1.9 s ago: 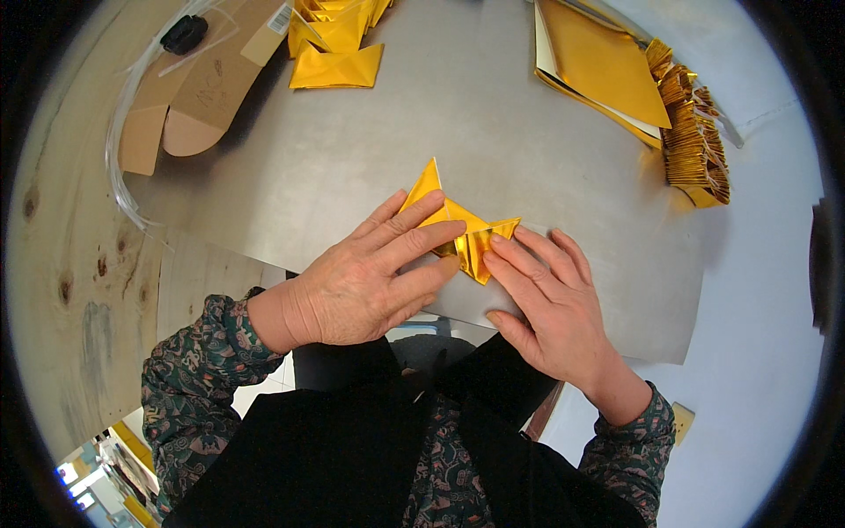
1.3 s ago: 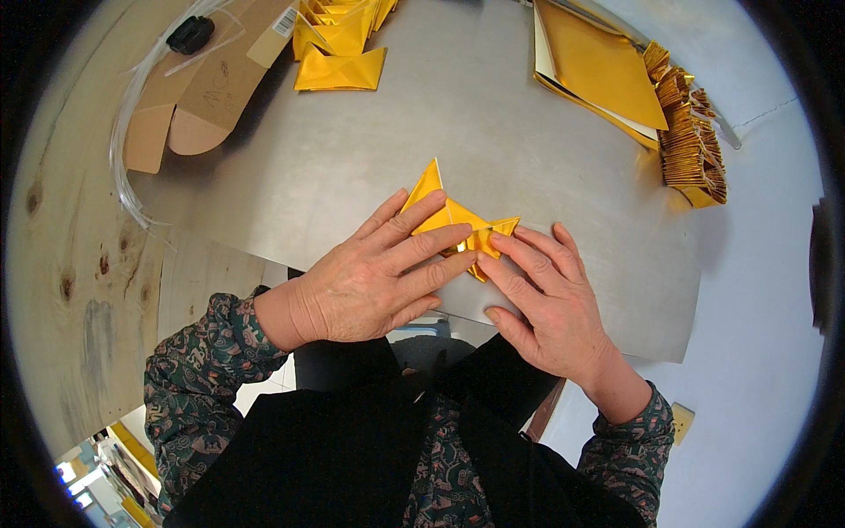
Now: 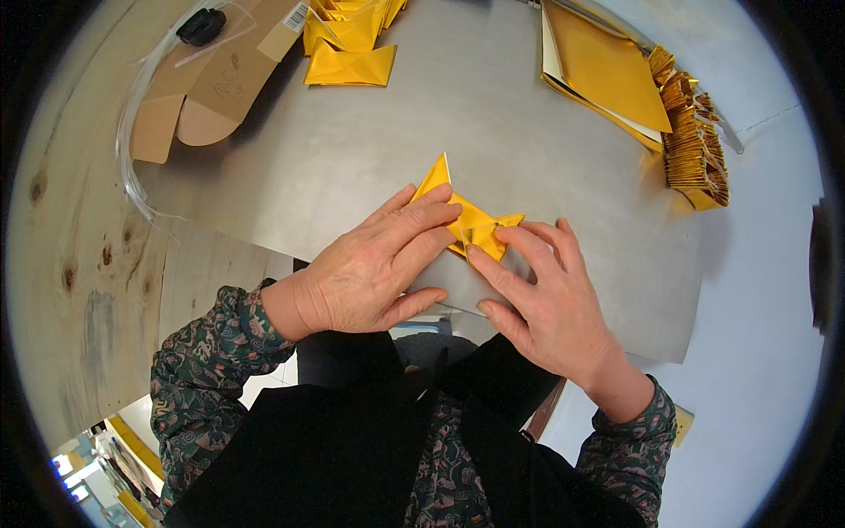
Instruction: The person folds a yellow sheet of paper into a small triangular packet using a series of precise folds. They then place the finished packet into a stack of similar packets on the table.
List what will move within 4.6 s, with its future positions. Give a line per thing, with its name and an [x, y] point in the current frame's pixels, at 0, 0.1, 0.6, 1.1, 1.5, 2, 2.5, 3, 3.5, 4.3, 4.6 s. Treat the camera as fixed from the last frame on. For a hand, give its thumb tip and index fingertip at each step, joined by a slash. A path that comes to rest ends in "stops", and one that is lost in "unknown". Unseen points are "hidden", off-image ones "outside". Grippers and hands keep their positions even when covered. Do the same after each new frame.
left hand: [438, 293]/[452, 234] [437, 293]/[453, 234] [437, 303]/[453, 235] [440, 302]/[457, 234] [444, 310]/[456, 240] [439, 320]/[456, 244] [441, 342]/[468, 257] [440, 335]/[467, 261] [436, 315]/[470, 256] [421, 210]/[414, 148] [439, 212]/[447, 179]

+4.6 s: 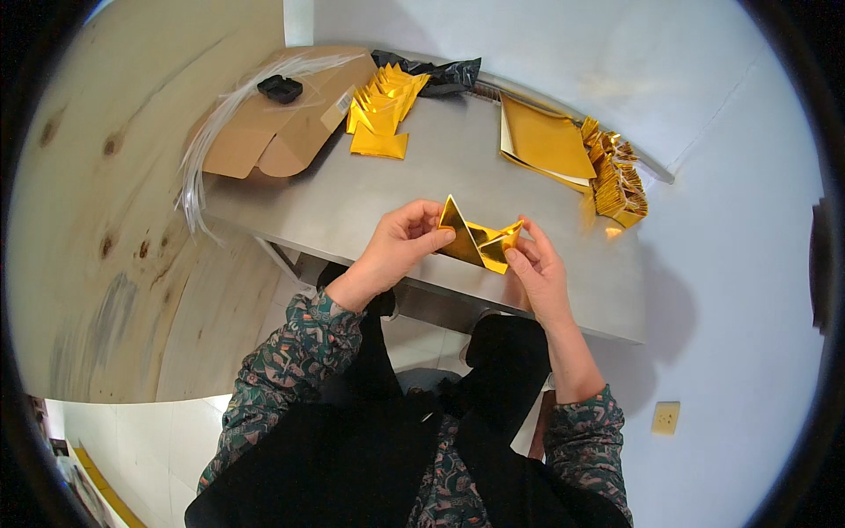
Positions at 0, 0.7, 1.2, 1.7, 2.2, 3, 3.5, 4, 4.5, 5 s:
folded gold paper packet: [477, 243] [484, 257] [478, 270] [479, 283] [479, 292] [495, 268] [481, 277] [477, 293] [471, 298] [471, 300]
left hand: [453, 234]/[455, 216] [460, 225]/[449, 245] [447, 231]/[446, 257] [443, 239]/[450, 262] [445, 245]/[447, 265] [475, 309]/[470, 261] [446, 273]/[466, 256] [447, 258]/[450, 280] [433, 254]/[442, 279] [436, 253]/[439, 287]
right hand: [507, 251]/[510, 224] [524, 253]/[512, 263] [516, 266]/[508, 271] [521, 275]/[513, 279] [517, 281]/[514, 296] [525, 260]/[521, 269] [525, 274]/[522, 263] [511, 281]/[505, 293] [506, 287]/[502, 292] [505, 288]/[502, 288]

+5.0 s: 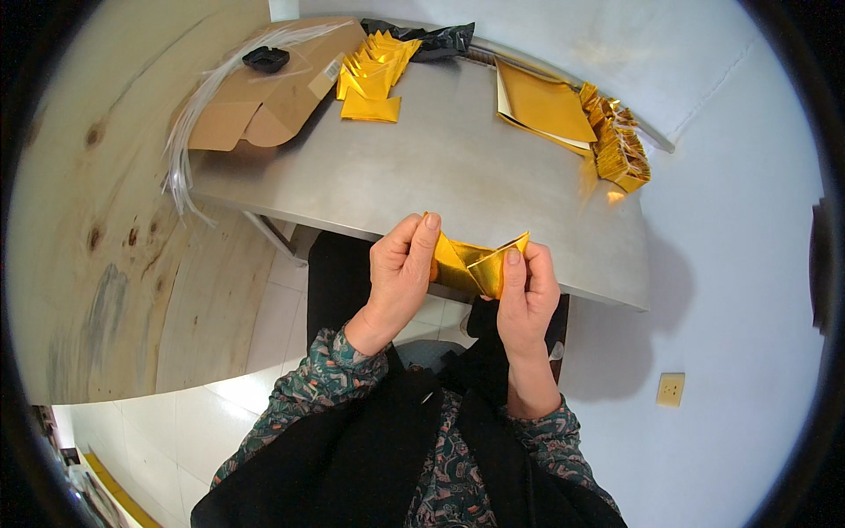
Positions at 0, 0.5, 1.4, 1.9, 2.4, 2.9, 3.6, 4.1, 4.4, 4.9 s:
folded gold paper packet: [470, 265] [468, 263] [474, 249] [467, 246] [431, 148] [402, 111] [404, 115] stops
folded gold paper packet: [370, 108] [370, 108] [370, 108] [370, 108] [370, 108] [363, 107] [400, 121] [399, 123] stops
left hand: [431, 215]/[435, 252] [431, 209]/[442, 243] [456, 245]/[460, 240] [438, 244]/[448, 244] [357, 110]/[353, 115] [368, 112]/[362, 116] [378, 105]/[376, 121] [375, 101]/[372, 120] [373, 104]/[372, 122] [377, 109]/[371, 126]
right hand: [506, 252]/[503, 253] [505, 251]/[504, 249] [516, 234]/[504, 243] [511, 230]/[497, 239] [463, 146]/[455, 158] [430, 102]/[431, 114] [432, 104]/[437, 116] stops

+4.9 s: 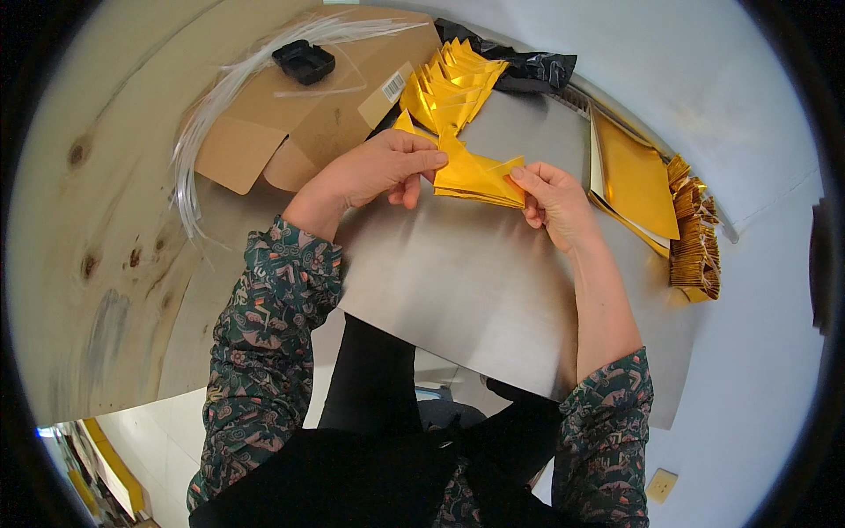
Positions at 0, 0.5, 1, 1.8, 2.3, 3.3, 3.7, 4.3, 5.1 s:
folded gold paper packet: [477, 176] [478, 166] [489, 148] [471, 161] [432, 124] [444, 104] [457, 83] [464, 83] [457, 106]
folded gold paper packet: [474, 193] [479, 187] [487, 172] [470, 177] [438, 135] hidden hidden hidden hidden
folded gold paper packet: [409, 128] [419, 143] [427, 156] [455, 181] [439, 131] hidden hidden hidden hidden
left hand: [447, 157]/[436, 177] [430, 133]/[432, 152] [416, 153]/[390, 127] [441, 145]/[440, 147] [406, 131]/[396, 120] [406, 122]/[381, 96] [403, 119]/[380, 75] [401, 92]/[378, 56] [414, 99]/[399, 63]
right hand: [512, 166]/[519, 183] [516, 164]/[524, 180] [530, 155]/[533, 171] [500, 169]/[508, 176] [452, 140]/[460, 135] [454, 126]/[471, 107] [433, 117]/[461, 86] [427, 117]/[459, 78] [437, 123]/[473, 85]

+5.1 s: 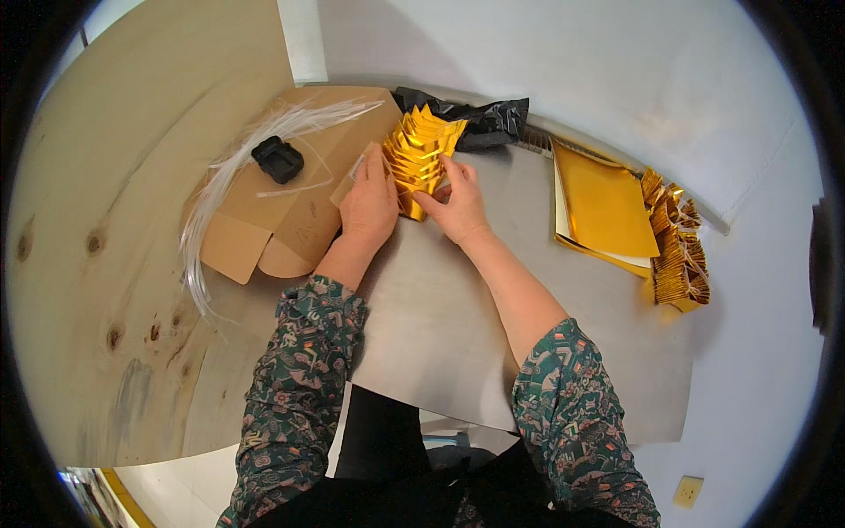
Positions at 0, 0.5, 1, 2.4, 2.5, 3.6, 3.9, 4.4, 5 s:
gold foil sheet with cream back: [603, 205] [603, 205] [603, 205] [604, 195] [603, 193] [551, 289] [548, 342] [544, 352] [539, 347]
left hand: [390, 177]/[372, 145] [391, 175]/[369, 145] [394, 173]/[367, 145] [466, 246]/[469, 233] [466, 245]/[469, 233] [418, 243]/[413, 216] [492, 386]/[509, 350] [468, 398]/[511, 369] [498, 366]/[492, 342]
right hand: [415, 195]/[442, 152] [415, 201]/[445, 154] [427, 197]/[455, 160] [574, 222]/[576, 222] [579, 220]/[580, 220] [660, 300]/[653, 292] [631, 312]/[628, 309] [629, 332]/[639, 312] [588, 391]/[593, 381]

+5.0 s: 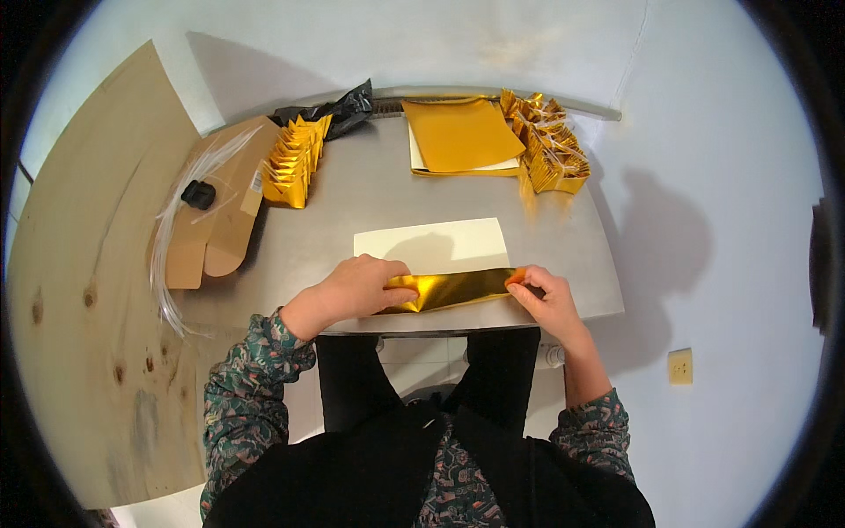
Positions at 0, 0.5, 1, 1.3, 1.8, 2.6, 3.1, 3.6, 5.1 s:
gold foil sheet with cream back: [437, 268] [454, 250] [458, 253] [458, 254] [459, 307] [469, 325] [467, 329] [468, 330] [493, 287]
left hand: [411, 297]/[403, 282] [460, 230]/[447, 210] [458, 241]/[458, 215] [460, 245]/[461, 225] [477, 275]/[488, 265] [493, 288]/[490, 283] [489, 293]/[493, 288] [493, 293]/[491, 288] [393, 277]/[393, 263]
right hand: [509, 292]/[511, 283] [507, 291]/[511, 287] [509, 289]/[514, 287] [517, 282]/[517, 282] [525, 269]/[525, 265] [520, 284]/[524, 274] [516, 286]/[522, 278] [517, 290]/[523, 282] [620, 268]/[617, 266]

